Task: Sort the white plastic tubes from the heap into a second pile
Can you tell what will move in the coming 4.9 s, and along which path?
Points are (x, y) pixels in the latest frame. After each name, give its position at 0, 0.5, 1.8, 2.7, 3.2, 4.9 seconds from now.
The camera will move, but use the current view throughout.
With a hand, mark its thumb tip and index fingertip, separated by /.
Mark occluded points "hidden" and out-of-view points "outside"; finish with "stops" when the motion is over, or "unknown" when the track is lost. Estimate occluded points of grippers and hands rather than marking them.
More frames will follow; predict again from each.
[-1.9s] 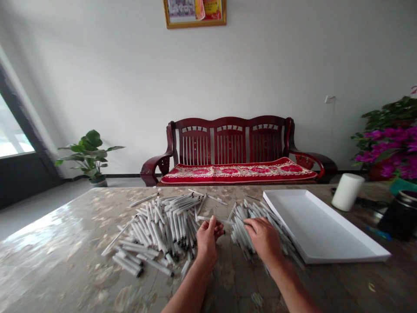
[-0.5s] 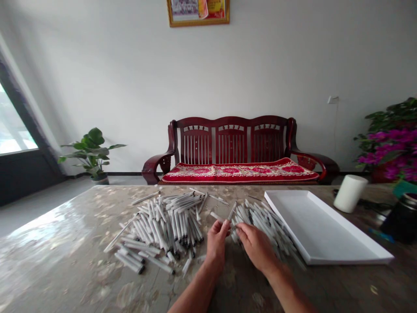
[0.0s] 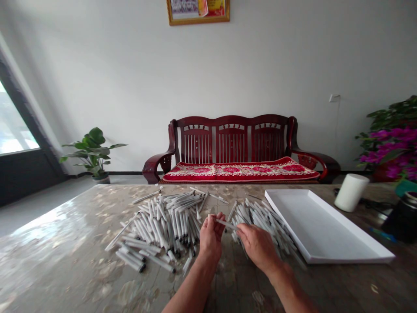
white plastic tube: (225, 223) (230, 229) (227, 246) stops
left hand: (211, 211)/(213, 218) (221, 222)/(219, 211) (181, 217)/(183, 212) (227, 219)/(225, 218) (222, 215)/(221, 222) (229, 222)/(229, 225)
right hand: (239, 229)/(236, 233) (238, 233)/(232, 223) (236, 233)/(229, 224) (244, 217)/(241, 231) (234, 230)/(232, 237) (241, 221)/(244, 234)

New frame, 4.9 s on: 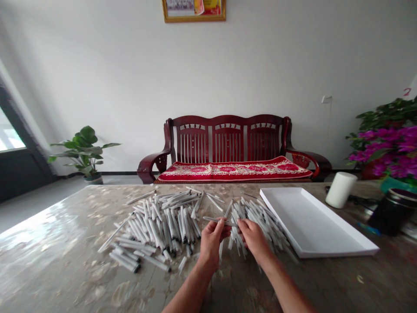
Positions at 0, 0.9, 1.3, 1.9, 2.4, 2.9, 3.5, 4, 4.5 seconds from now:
white plastic tube: (218, 221) (217, 220) (217, 221) (211, 220) (203, 218) (217, 226) hidden hidden hidden
white plastic tube: hidden hidden hidden hidden hidden hidden hidden (190, 206) (211, 215)
left hand: (225, 220)/(225, 223) (223, 218)/(221, 222) (224, 219)/(222, 223) (216, 216)/(214, 223) (208, 213)/(207, 221) (218, 222)/(221, 222) (187, 224)/(186, 216) (200, 212)/(199, 219) (223, 217)/(222, 219)
right hand: (236, 218)/(239, 232) (236, 221)/(234, 229) (236, 221)/(234, 230) (236, 226)/(234, 227) (247, 217)/(244, 219) (245, 220)/(243, 224) (228, 241)/(222, 236) (230, 229)/(225, 226) (235, 221)/(233, 232)

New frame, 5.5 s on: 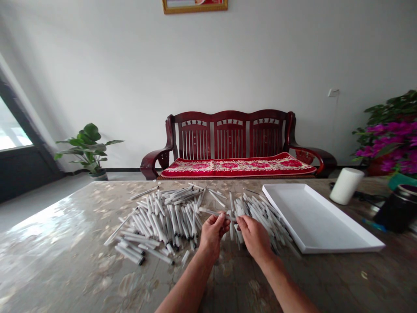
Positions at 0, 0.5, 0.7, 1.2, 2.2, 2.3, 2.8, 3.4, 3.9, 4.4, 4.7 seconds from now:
white plastic tube: (214, 213) (214, 213) (214, 213) (211, 213) (234, 217) (234, 220) (224, 220) hidden hidden hidden hidden
white plastic tube: hidden hidden hidden hidden hidden hidden hidden hidden (203, 205) (217, 214) (217, 214)
left hand: (225, 214)/(224, 218) (225, 214)/(223, 217) (226, 214)/(224, 217) (223, 213)/(220, 218) (226, 224)/(230, 222) (228, 224)/(231, 222) (220, 220)/(223, 210) (197, 220)/(198, 214) (205, 214)/(204, 209) (225, 212)/(221, 216) (224, 211)/(220, 217)
right hand: (237, 217)/(234, 223) (238, 218)/(235, 221) (239, 216)/(235, 222) (240, 220)/(236, 217) (246, 209)/(237, 214) (243, 211)/(237, 217) (254, 210)/(247, 206) (224, 237)/(222, 231) (236, 221)/(231, 220) (232, 218)/(230, 236) (231, 219)/(231, 233)

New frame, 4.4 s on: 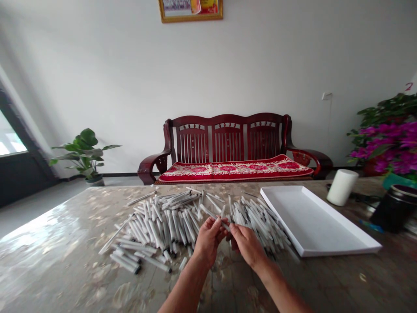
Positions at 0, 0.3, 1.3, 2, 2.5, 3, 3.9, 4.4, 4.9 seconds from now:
white plastic tube: (215, 218) (215, 219) (217, 220) (217, 223) (222, 221) (230, 219) hidden hidden hidden
left hand: (223, 216)/(219, 220) (221, 215)/(218, 221) (223, 217)/(218, 222) (221, 216)/(217, 224) (226, 223)/(227, 226) (224, 226)/(229, 228) (208, 214)/(211, 210) (215, 203)/(211, 198) (220, 208)/(217, 207)
right hand: (230, 222)/(228, 241) (229, 223)/(229, 238) (235, 219)/(232, 230) (232, 226)/(230, 231) (239, 221)/(237, 214) (246, 213)/(243, 217) (228, 238)/(224, 230) (227, 239)/(224, 232) (232, 228)/(229, 228)

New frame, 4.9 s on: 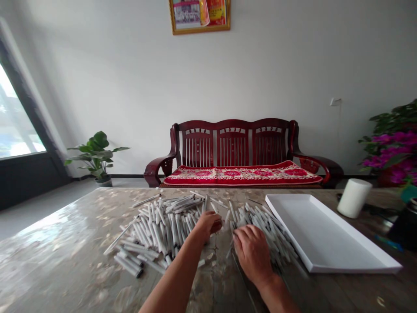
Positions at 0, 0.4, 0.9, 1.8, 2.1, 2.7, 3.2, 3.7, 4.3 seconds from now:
white plastic tube: (214, 210) (220, 222) (212, 219) (233, 230) (233, 229) (233, 230) (233, 229) (230, 229) (229, 228)
left hand: (223, 214)/(221, 213) (228, 224)/(226, 226) (217, 219)/(218, 227) (226, 236)/(230, 231) (224, 233)/(227, 233) (224, 233)/(228, 232) (223, 233)/(227, 232) (219, 233)/(225, 233) (219, 231)/(223, 231)
right hand: (236, 235)/(233, 236) (235, 231)/(236, 242) (238, 233)/(237, 235) (244, 225)/(244, 231) (244, 224)/(242, 227) (245, 224)/(245, 230) (244, 224)/(243, 226) (248, 226)/(245, 225) (251, 224)/(249, 227)

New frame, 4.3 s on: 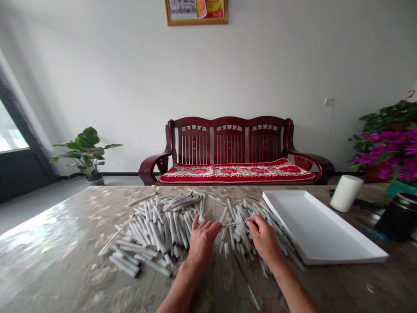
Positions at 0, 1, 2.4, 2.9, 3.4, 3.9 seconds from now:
white plastic tube: hidden hidden (217, 213) (218, 220) (210, 221) (233, 226)
left hand: (218, 228)/(222, 228) (208, 213)/(211, 215) (225, 220)/(225, 223) (224, 221)/(224, 223) (217, 217)/(215, 225) (228, 233)/(231, 234)
right hand: (250, 221)/(247, 223) (222, 247)/(215, 232) (239, 227)/(234, 222) (233, 232)/(230, 237) (238, 229)/(234, 229) (244, 221)/(239, 225)

